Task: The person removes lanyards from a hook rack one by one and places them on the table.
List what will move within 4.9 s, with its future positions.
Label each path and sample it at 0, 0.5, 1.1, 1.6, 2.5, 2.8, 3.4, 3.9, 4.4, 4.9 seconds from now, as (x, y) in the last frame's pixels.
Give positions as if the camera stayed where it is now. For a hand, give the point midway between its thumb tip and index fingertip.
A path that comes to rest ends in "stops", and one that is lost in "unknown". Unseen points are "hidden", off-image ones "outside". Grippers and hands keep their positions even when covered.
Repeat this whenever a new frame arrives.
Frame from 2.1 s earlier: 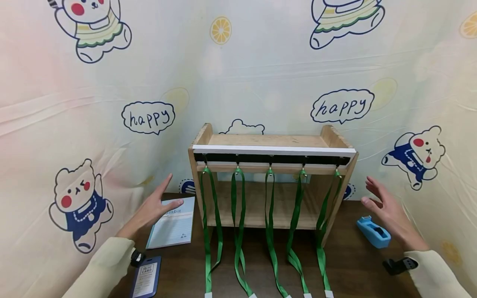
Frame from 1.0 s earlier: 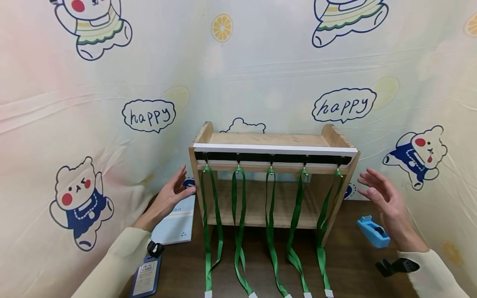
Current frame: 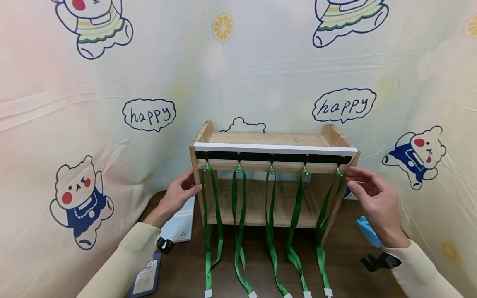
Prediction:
green lanyard with white clip: (320, 226) (320, 226) (319, 226) (320, 227) (322, 227) (323, 227) (326, 228) (331, 232) (337, 237) (341, 242)
left hand: (193, 174) (199, 181) stops
right hand: (344, 176) (333, 178) (326, 177) (326, 175) (327, 177) (328, 179) (337, 181) (350, 181) (360, 187) (364, 195)

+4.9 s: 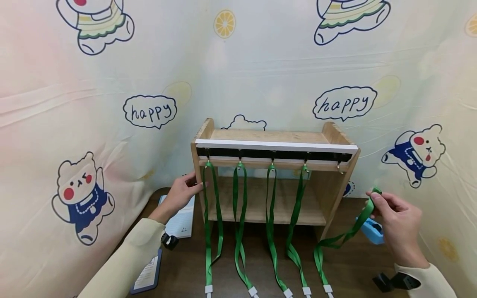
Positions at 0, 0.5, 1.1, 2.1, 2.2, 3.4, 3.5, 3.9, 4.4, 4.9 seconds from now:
green lanyard with white clip: (341, 239) (343, 247) (339, 259) (333, 264) (332, 264) (326, 264) stops
right hand: (364, 193) (365, 202) (356, 214) (336, 230) (334, 232) (323, 242) stops

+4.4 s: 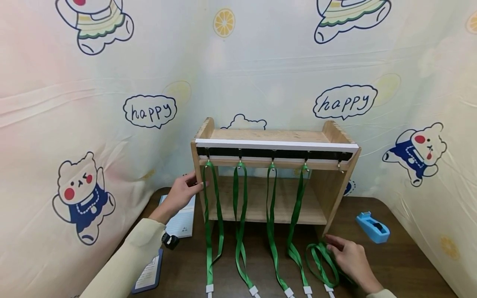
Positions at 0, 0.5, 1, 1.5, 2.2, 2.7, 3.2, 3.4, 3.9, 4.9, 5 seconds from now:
right hand: (321, 242) (322, 240) (327, 227) (336, 216) (347, 194) (342, 184) (326, 175) (318, 175) (303, 173) (293, 173) (292, 173)

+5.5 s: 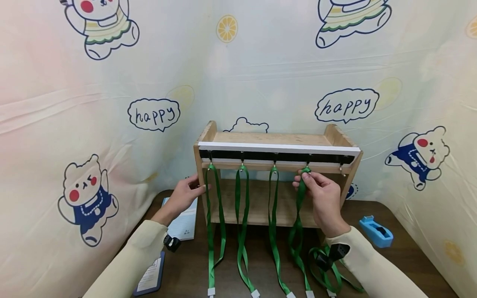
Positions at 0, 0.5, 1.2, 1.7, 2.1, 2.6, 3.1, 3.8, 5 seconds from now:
green lanyard with white clip: (297, 228) (299, 229) (302, 234) (305, 240) (309, 248) (307, 259) (300, 265) (295, 269) (294, 269)
right hand: (295, 173) (297, 177) (303, 182) (307, 193) (308, 204) (302, 214) (292, 227) (283, 238) (289, 230)

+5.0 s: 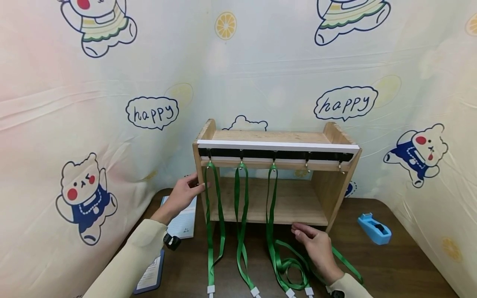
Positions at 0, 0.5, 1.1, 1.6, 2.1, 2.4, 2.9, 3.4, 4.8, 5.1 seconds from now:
right hand: (288, 228) (291, 219) (301, 197) (294, 185) (288, 176) (279, 175) (270, 173) (266, 174) (258, 177) (260, 185)

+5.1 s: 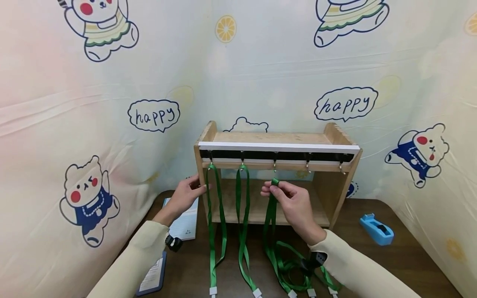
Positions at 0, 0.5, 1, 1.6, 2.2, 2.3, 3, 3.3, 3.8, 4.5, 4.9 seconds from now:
green lanyard with white clip: (270, 233) (271, 239) (273, 248) (274, 260) (273, 264) (273, 264) (271, 265) stops
right hand: (261, 186) (266, 197) (268, 212) (267, 230) (261, 236) (260, 236) (259, 237) (259, 235) (257, 237) (256, 237) (259, 232)

